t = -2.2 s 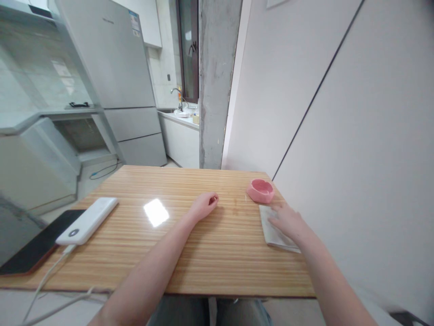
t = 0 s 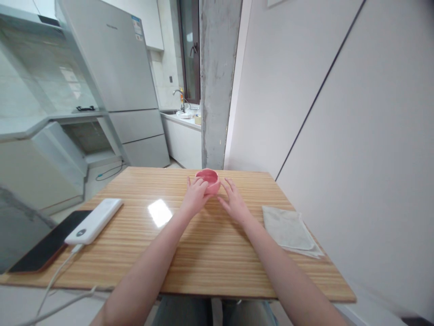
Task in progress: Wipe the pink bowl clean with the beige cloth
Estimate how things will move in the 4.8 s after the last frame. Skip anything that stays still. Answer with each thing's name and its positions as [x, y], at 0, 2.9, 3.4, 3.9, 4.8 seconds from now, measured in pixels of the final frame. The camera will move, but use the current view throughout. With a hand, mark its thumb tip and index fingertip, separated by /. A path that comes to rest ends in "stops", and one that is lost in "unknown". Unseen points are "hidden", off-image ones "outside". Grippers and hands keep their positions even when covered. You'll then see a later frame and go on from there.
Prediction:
pink bowl: [208, 181] [156, 187] [156, 187] [185, 180] [220, 198]
left hand: [209, 194]/[208, 191] [223, 211]/[225, 209] [174, 181]/[170, 172] [192, 186]/[190, 187] [182, 200]/[189, 191]
right hand: [220, 198]/[219, 185] [221, 208]/[213, 202] [221, 198]/[221, 184] [226, 191]/[226, 183] [229, 191]/[225, 187]

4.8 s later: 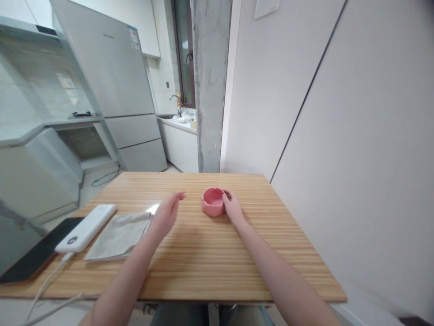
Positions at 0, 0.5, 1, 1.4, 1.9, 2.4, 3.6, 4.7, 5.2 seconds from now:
pink bowl: [214, 202] [214, 201] [218, 194] [226, 192] [215, 203] [213, 196] [207, 187] stops
beige cloth: [121, 236] [158, 230] [206, 221] [212, 199] [223, 185] [217, 200] stops
right hand: [223, 194]/[220, 191] [224, 195]/[220, 190] [224, 192]/[221, 190] [219, 196]/[215, 191] [230, 193]/[222, 193] [211, 211]/[211, 206] [212, 203]/[208, 201] stops

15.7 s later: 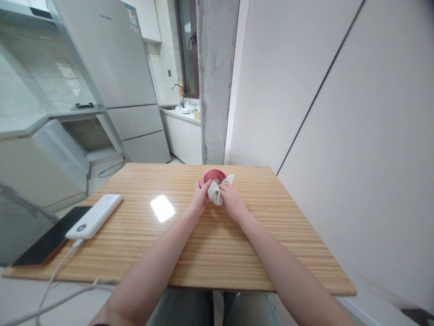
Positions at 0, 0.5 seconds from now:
right hand: [217, 196]/[212, 194] [217, 198]/[209, 184]

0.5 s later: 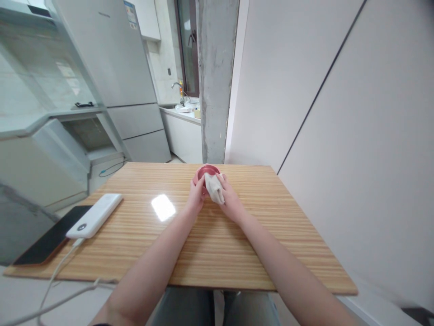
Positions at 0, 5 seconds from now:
pink bowl: [207, 175] [216, 187]
beige cloth: [214, 187] [225, 181]
left hand: [207, 175]/[201, 174] [211, 176]/[217, 173]
right hand: [217, 197]/[209, 183] [224, 186]/[223, 174]

